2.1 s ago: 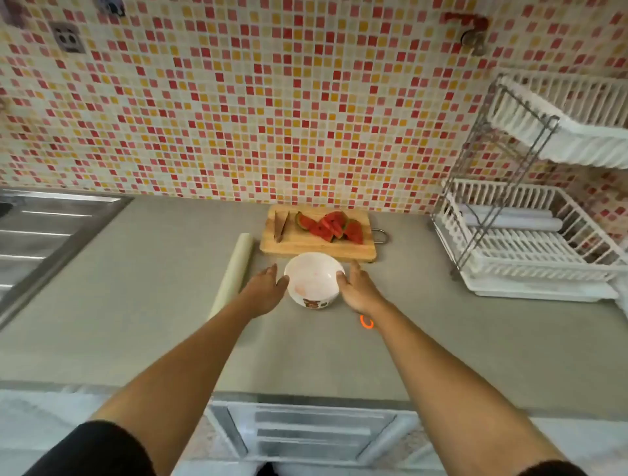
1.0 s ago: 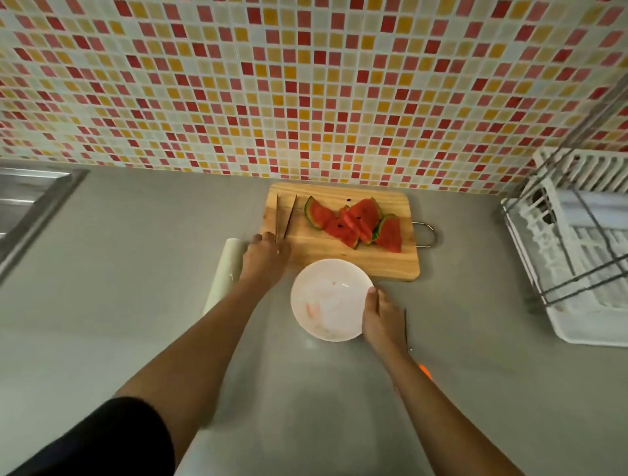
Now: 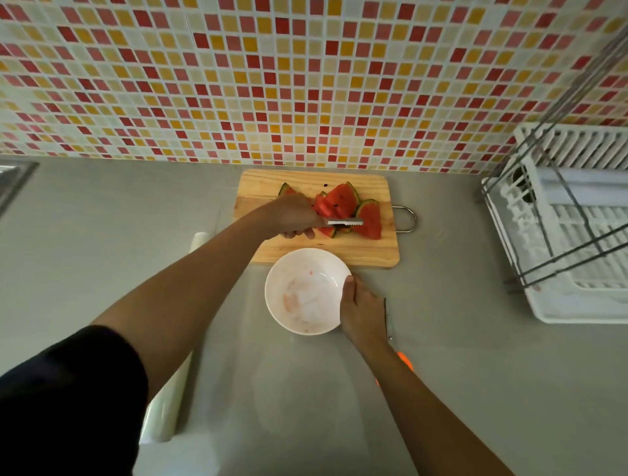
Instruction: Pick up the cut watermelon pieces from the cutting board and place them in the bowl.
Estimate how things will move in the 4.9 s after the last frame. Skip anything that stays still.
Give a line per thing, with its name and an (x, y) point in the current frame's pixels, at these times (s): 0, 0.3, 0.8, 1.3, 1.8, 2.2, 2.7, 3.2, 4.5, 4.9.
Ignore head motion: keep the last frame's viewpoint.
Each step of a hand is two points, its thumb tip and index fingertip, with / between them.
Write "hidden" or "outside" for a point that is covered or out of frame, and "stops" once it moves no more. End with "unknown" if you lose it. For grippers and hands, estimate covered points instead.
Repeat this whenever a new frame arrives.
metal tongs: (332, 223) (338, 219) (338, 224) (291, 231) (268, 291) (262, 289) (277, 284) (321, 230) (267, 259) (269, 307)
triangular watermelon slice: (369, 220) (369, 220) (372, 222) (339, 227) (313, 299) (303, 304) (303, 309) (291, 313) stops
stacked pair of watermelon slices: (339, 201) (339, 201) (339, 201) (339, 201) (339, 201) (339, 201) (339, 201) (339, 201) (309, 244) (308, 283)
left hand: (324, 223)/(318, 229) (327, 221)/(321, 228) (322, 224)/(320, 226) (265, 230)/(269, 236) (241, 284)/(241, 292) (245, 277)/(231, 285) (263, 278)/(250, 284) (308, 232)/(306, 239) (252, 263)/(254, 254) (252, 315)/(256, 289)

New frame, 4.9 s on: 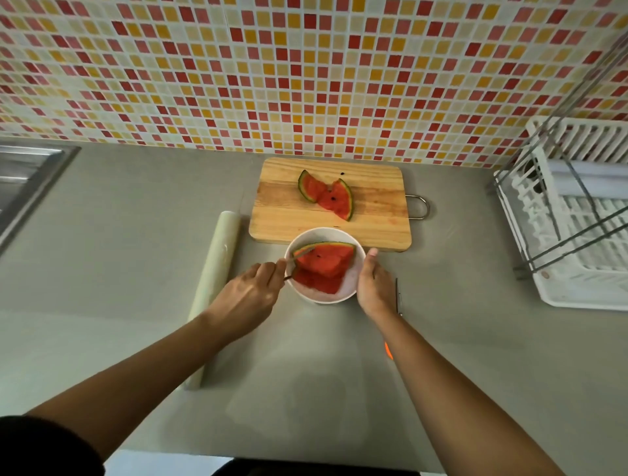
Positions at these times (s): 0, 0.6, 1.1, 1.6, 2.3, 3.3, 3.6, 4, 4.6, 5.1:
metal tongs: (289, 276) (285, 245) (311, 206) (317, 194) (338, 185) (332, 196) (327, 187) (304, 182) (302, 289) (291, 250)
stacked pair of watermelon slices: (325, 259) (334, 273) stops
seeded watermelon slice: (337, 199) (337, 199) (337, 199) (351, 182) (354, 185) (347, 189) (346, 182) (330, 176) (328, 265) (328, 270)
left hand: (273, 282)/(277, 259) (271, 251)/(270, 245) (299, 212)/(300, 219) (302, 202)/(302, 204) (331, 191)/(329, 188) (320, 205)/(327, 197) (312, 188)/(319, 186) (282, 192)/(288, 195) (283, 297)/(285, 280) (271, 253)/(272, 248)

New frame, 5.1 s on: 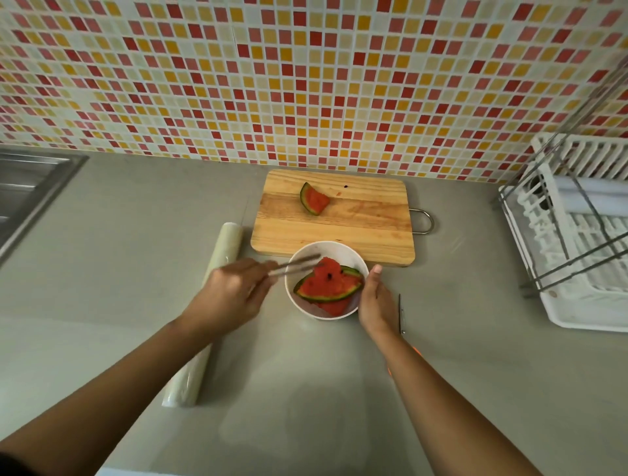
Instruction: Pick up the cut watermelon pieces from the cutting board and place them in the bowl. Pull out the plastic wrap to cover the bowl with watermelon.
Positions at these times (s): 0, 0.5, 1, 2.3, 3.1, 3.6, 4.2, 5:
white bowl: (327, 280) (326, 279) (327, 279) (326, 279) (326, 278) (324, 287) (322, 320) (319, 322)
metal tongs: (292, 266) (293, 206) (270, 236) (295, 229) (292, 195) (285, 206) stops
small watermelon wedge: (314, 199) (315, 197) (310, 236) (319, 286) stops
left hand: (272, 268)/(273, 262) (280, 213)/(284, 218) (255, 241)/(260, 239) (283, 237)/(282, 234) (298, 202)/(273, 201) (297, 260)/(296, 279) (216, 269)/(224, 273) (218, 276)/(217, 294)
right hand: (379, 265)/(358, 276) (379, 266)/(356, 277) (379, 266)/(356, 278) (375, 266)/(358, 271) (375, 268)/(356, 278) (371, 272)/(356, 287) (370, 296)/(354, 312) (370, 294)/(358, 302)

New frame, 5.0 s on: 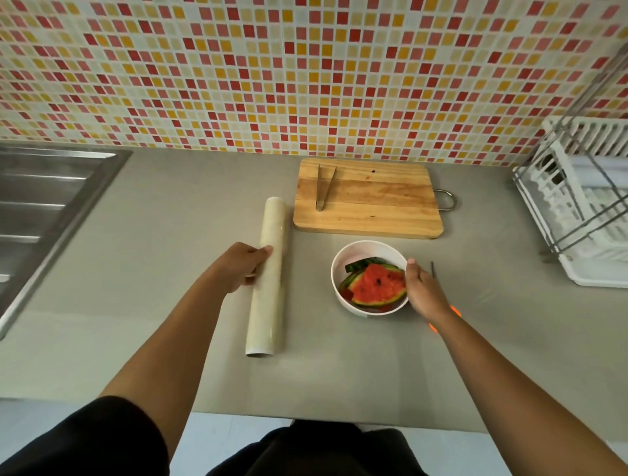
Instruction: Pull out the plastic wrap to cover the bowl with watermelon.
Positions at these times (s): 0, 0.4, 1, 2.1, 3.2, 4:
roll of plastic wrap: (267, 275) (341, 196) (406, 177) (422, 158) (436, 121) (430, 112)
left hand: (273, 245)/(273, 261) (348, 167)/(337, 164) (420, 160)/(397, 145) (443, 145)/(404, 110) (447, 120)/(421, 76) (437, 113)/(417, 86)
right hand: (411, 256)/(396, 269) (435, 186)/(421, 189) (451, 70)/(456, 60) outside (509, 46)/(496, 49) (461, 104)/(461, 110)

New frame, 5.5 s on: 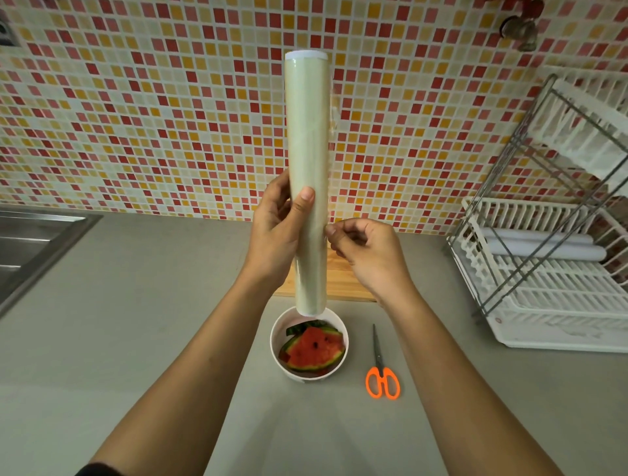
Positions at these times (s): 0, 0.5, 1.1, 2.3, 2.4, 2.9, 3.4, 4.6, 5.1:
roll of plastic wrap: (309, 186) (308, 183) (310, 182) (312, 274) (309, 281) (311, 303) (315, 314) (317, 293) (318, 288)
left hand: (310, 190)/(307, 173) (309, 185)/(301, 166) (310, 181)/(306, 165) (314, 247)/(317, 241) (309, 250)/(313, 245) (335, 280)/(306, 273) (335, 285)/(311, 284) (335, 277)/(313, 268) (334, 271)/(317, 264)
right hand: (327, 225)/(326, 229) (329, 240)/(333, 244) (329, 270)/(332, 266) (334, 245)/(330, 261) (339, 250)/(335, 267) (350, 269)/(344, 284) (345, 217)/(343, 231) (356, 282)/(337, 302) (360, 275)/(325, 289)

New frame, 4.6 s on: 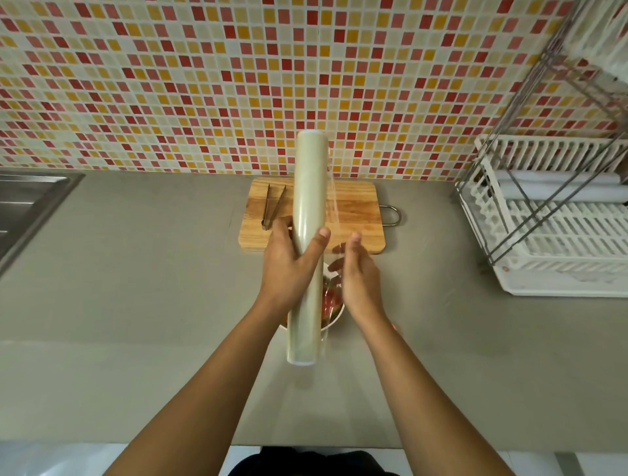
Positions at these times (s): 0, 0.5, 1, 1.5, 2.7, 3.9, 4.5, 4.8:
roll of plastic wrap: (308, 247) (308, 243) (302, 267) (318, 281) (320, 300) (293, 296) (262, 297) (256, 299)
left hand: (327, 229)/(303, 220) (325, 223)/(307, 216) (309, 235)/(294, 232) (334, 258)/(309, 263) (336, 270)/(308, 276) (296, 265)/(287, 277) (266, 268)/(266, 281) (273, 269)/(253, 278)
right hand: (351, 234)/(331, 256) (355, 227)/(318, 243) (345, 231)/(336, 246) (361, 248)/(351, 264) (362, 235)/(350, 252) (348, 265)/(344, 276) stops

